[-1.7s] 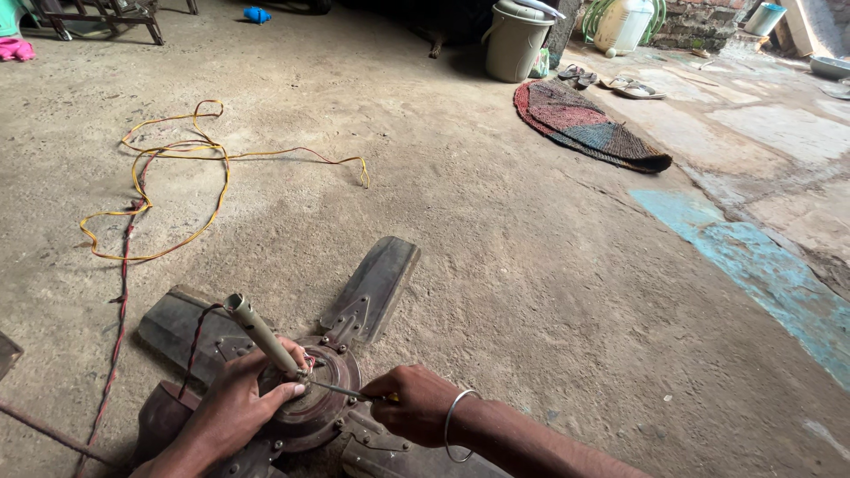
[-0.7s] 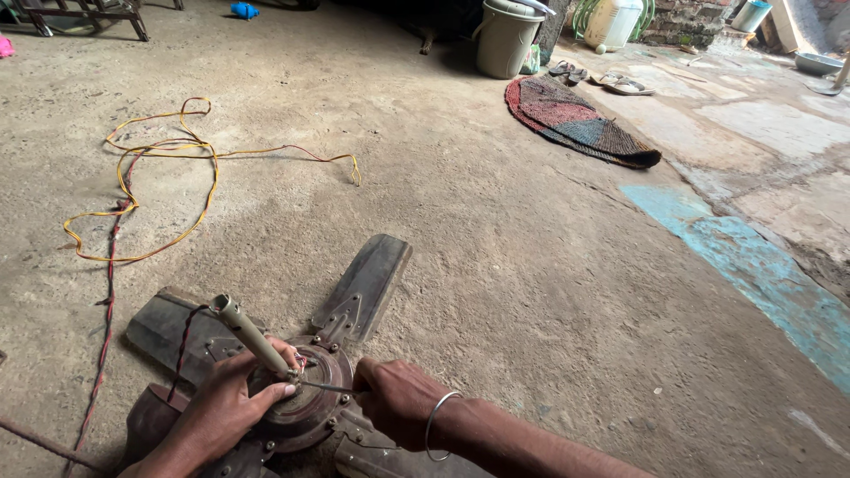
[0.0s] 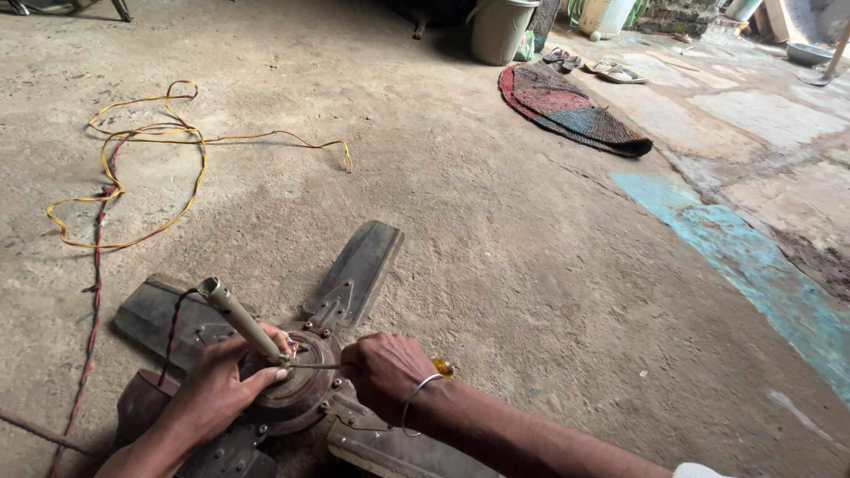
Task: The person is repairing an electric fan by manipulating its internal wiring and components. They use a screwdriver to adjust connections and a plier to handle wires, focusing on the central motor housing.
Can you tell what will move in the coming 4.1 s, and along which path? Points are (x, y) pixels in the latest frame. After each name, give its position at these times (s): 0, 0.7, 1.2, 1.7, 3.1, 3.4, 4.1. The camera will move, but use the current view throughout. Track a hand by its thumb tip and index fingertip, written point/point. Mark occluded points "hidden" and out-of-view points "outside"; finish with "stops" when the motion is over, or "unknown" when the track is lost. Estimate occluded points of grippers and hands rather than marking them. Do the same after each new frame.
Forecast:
yellow-handled screwdriver: (369, 368) (365, 373) (364, 376) (366, 375) (348, 373) (347, 378) (346, 380)
right hand: (348, 365)/(362, 385) (329, 372)/(343, 388) (335, 383)/(345, 381) (324, 373)/(341, 387) (326, 379)/(337, 395) (329, 385)/(338, 380) (317, 377)/(328, 379)

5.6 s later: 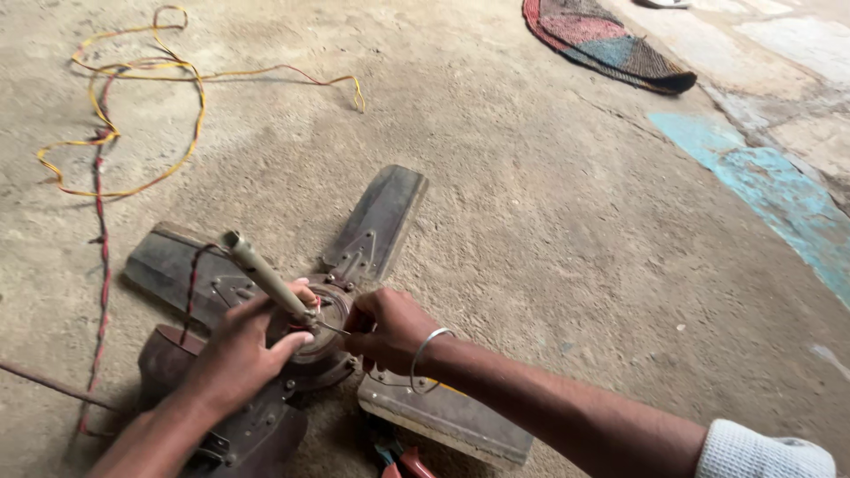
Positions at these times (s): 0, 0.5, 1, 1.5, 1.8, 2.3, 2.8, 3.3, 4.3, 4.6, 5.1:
yellow-handled screwdriver: (372, 348) (366, 338) (387, 330) (371, 324) (378, 328) (385, 330) (388, 329) (394, 331) (385, 339) (389, 344) (392, 358)
left hand: (309, 339)/(310, 293) (299, 332)/(281, 294) (301, 333)/(302, 310) (303, 336)/(306, 312) (309, 338)/(309, 312) (306, 340)/(308, 314) (308, 342)/(315, 314) (316, 335)/(316, 310) (315, 325)/(319, 311) (318, 317)/(313, 309) (313, 324)/(315, 313)
right hand: (344, 343)/(355, 345) (351, 343)/(362, 343) (337, 295)/(336, 298) (320, 330)/(318, 306) (331, 328)/(336, 315) (325, 336)/(330, 327) (325, 333)/(332, 324) (324, 321)/(334, 317) (324, 317)/(326, 315) (327, 314)/(326, 317) (322, 316)/(338, 325)

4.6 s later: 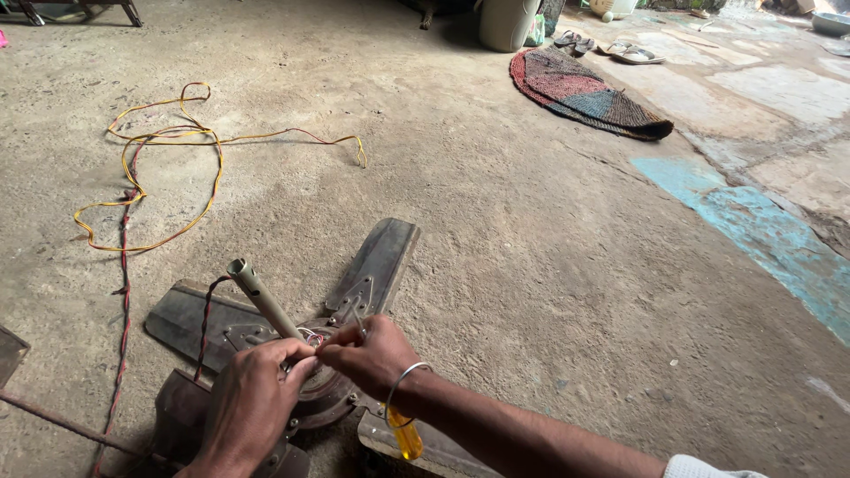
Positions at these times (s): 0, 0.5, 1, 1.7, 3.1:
left hand: (317, 361)/(312, 353) (312, 367)/(314, 357) (315, 371)/(306, 356) (309, 374)/(306, 353) (322, 339)/(329, 343)
right hand: (326, 357)/(325, 360) (321, 359)/(336, 368) (318, 363)/(335, 372) (320, 365)/(331, 373) (321, 378)/(333, 359)

